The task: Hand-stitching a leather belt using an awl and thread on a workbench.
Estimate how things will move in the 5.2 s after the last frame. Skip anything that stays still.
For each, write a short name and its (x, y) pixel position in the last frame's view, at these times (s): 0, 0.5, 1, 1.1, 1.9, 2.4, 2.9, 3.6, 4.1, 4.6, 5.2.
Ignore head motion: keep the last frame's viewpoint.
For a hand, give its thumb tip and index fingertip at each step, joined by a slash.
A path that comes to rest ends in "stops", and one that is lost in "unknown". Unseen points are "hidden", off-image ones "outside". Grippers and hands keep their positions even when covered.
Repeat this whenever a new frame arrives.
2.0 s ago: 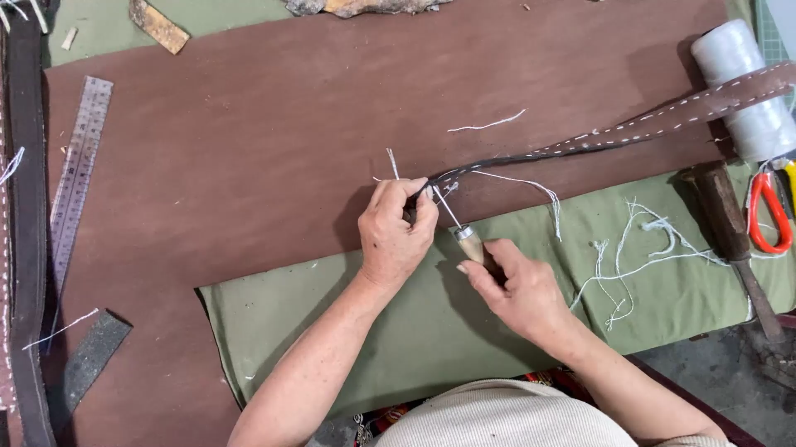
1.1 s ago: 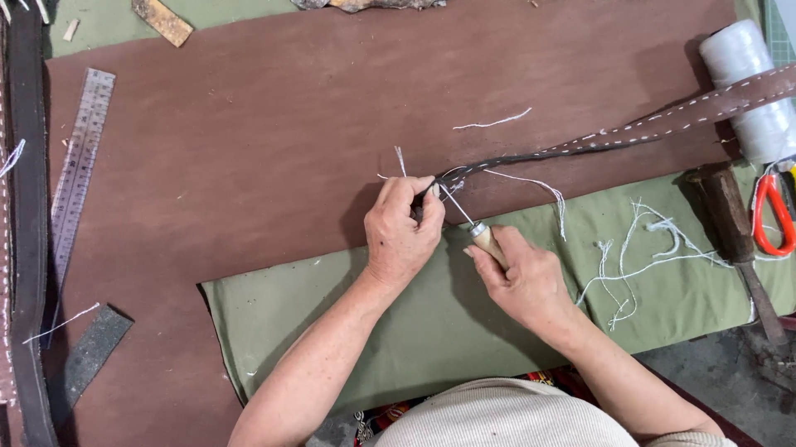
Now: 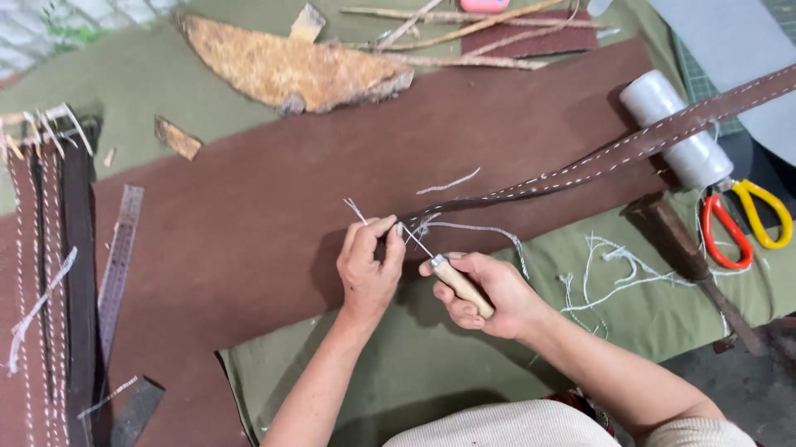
wooden-handled awl: (445, 269) (432, 221) (433, 224) (435, 222) (434, 220) (442, 217) (430, 227) (433, 225) (441, 216) (435, 226) (439, 222)
brown leather belt with white stitching: (572, 174) (581, 159) (583, 151) (582, 150) (584, 149) (584, 150) (579, 149) (580, 147) (570, 150) stops
left hand: (393, 227)/(394, 221) (391, 175)/(389, 169) (388, 171)/(389, 168) (387, 170)/(388, 168) (389, 171)/(388, 166) (390, 179)/(391, 163) (392, 176)/(392, 160) (393, 175)/(385, 154) (394, 174)/(392, 160) (390, 169)/(391, 164) (389, 168)/(392, 160)
right hand: (452, 260)/(432, 272) (429, 233)/(431, 221) (436, 219)/(445, 228) (442, 214)/(427, 229) (433, 217)/(429, 222) (445, 201)/(439, 220) (431, 219)/(420, 231) (432, 218)/(427, 235) (443, 206)/(438, 217) (429, 237)/(436, 222) (445, 211)/(430, 224)

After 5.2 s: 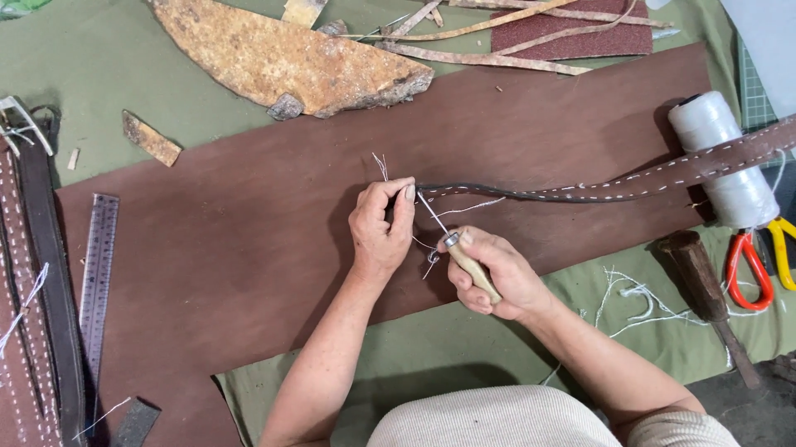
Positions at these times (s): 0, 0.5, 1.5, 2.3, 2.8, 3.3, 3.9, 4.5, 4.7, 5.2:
left hand: (408, 189)/(412, 181) (413, 195)/(412, 187) (410, 194)/(414, 188) (417, 199)/(414, 198) (417, 200)/(415, 197) (413, 198)/(415, 192) (409, 194)/(412, 194) (405, 192)/(411, 205) (407, 194)/(412, 199) (415, 198)/(414, 193)
right hand: (464, 237)/(446, 247) (449, 248)/(445, 250) (453, 247)/(449, 245) (469, 232)/(441, 253) (444, 259)/(453, 253) (461, 237)/(441, 246) (441, 261)/(438, 258) (448, 261)/(451, 242) (459, 246)/(445, 244) (457, 243)/(441, 258)

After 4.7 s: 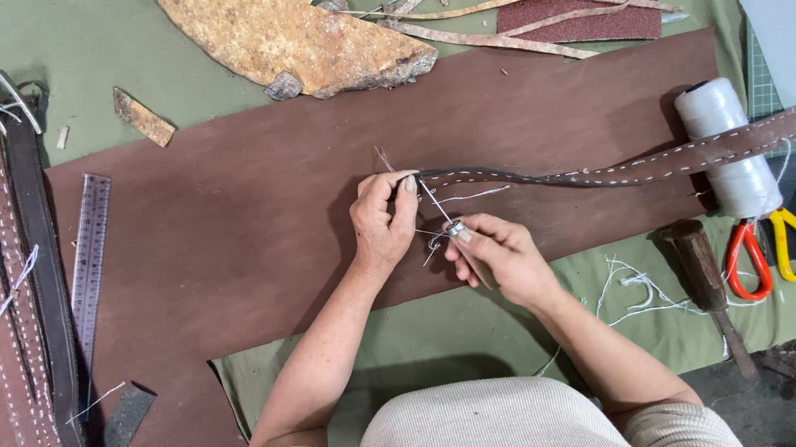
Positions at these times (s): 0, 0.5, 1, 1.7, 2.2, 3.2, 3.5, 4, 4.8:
wooden-handled awl: (458, 232) (455, 242) (456, 244) (456, 237) (459, 232) (464, 233) (466, 231) (467, 222) (475, 217)
brown leather belt with white stitching: (607, 176) (606, 178) (609, 175) (606, 175) (603, 172) (604, 179) (602, 179) (595, 178) (585, 180)
left hand: (409, 180)/(414, 184) (417, 184)/(417, 178) (416, 185)/(416, 172) (411, 179)/(414, 177) (407, 175)/(411, 173) stops
right hand: (461, 234)/(447, 231) (459, 230)/(443, 246) (463, 232)/(445, 250) (451, 246)/(454, 243) (453, 242)/(456, 223) (468, 241)/(460, 228) (479, 227)/(458, 230) (474, 225)/(462, 231) (473, 228)/(476, 215)

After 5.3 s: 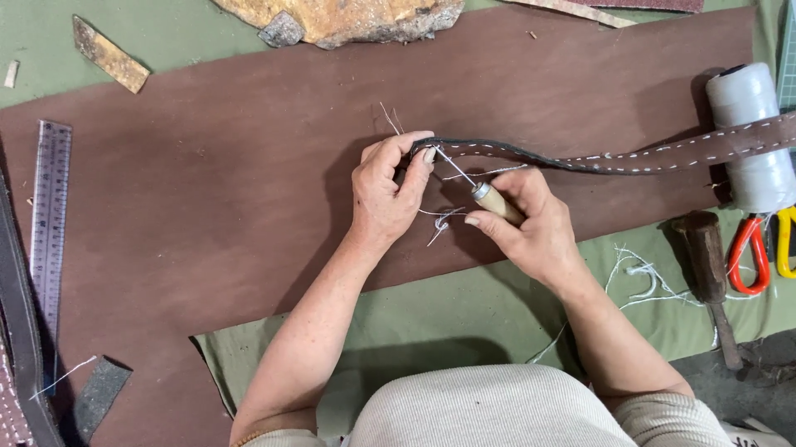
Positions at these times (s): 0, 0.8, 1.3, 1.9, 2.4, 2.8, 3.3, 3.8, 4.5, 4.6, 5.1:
wooden-handled awl: (486, 196) (493, 179) stops
right hand: (474, 215)/(496, 181) (489, 195)/(499, 169) (482, 194)/(496, 169) (480, 194)/(494, 171) (481, 195)/(494, 172) (481, 196)/(496, 171) (485, 192)/(499, 170) (482, 195)/(498, 170) (484, 186)/(498, 166) (487, 182)/(499, 165) (488, 191)/(496, 173)

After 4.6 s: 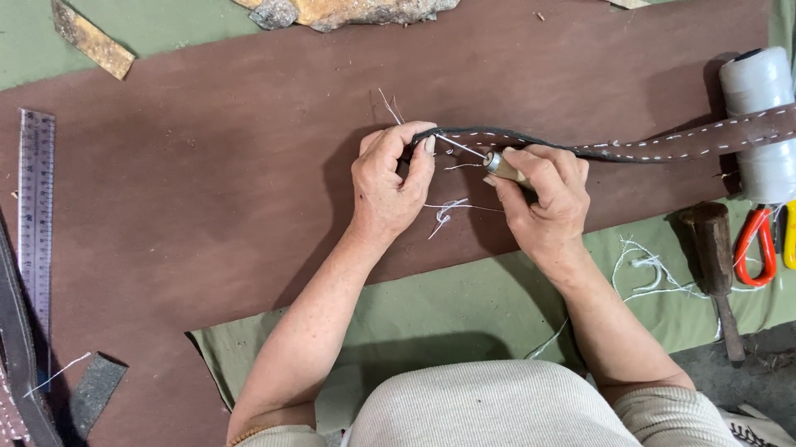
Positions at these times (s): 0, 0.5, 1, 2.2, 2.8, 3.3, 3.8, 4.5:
right hand: (491, 173)/(504, 156) (491, 182)/(500, 163) (497, 180)/(511, 160) (490, 177)/(504, 154) (486, 179)/(501, 156) (496, 177)/(506, 156) (500, 186)/(504, 158) (504, 187)/(502, 160)

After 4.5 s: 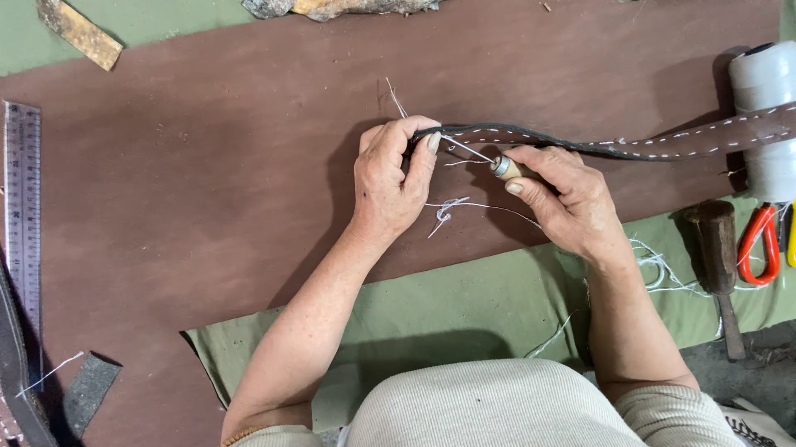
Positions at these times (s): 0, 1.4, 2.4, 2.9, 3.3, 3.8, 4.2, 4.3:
left hand: (432, 138)/(434, 129) (442, 145)/(442, 139) (444, 146)/(446, 139) stops
right hand: (507, 185)/(505, 157) (511, 194)/(515, 174) (514, 189)/(527, 159) (516, 189)/(517, 166) (506, 191)/(511, 164) (507, 188)/(507, 166) (523, 186)/(516, 180) (520, 185)/(519, 169)

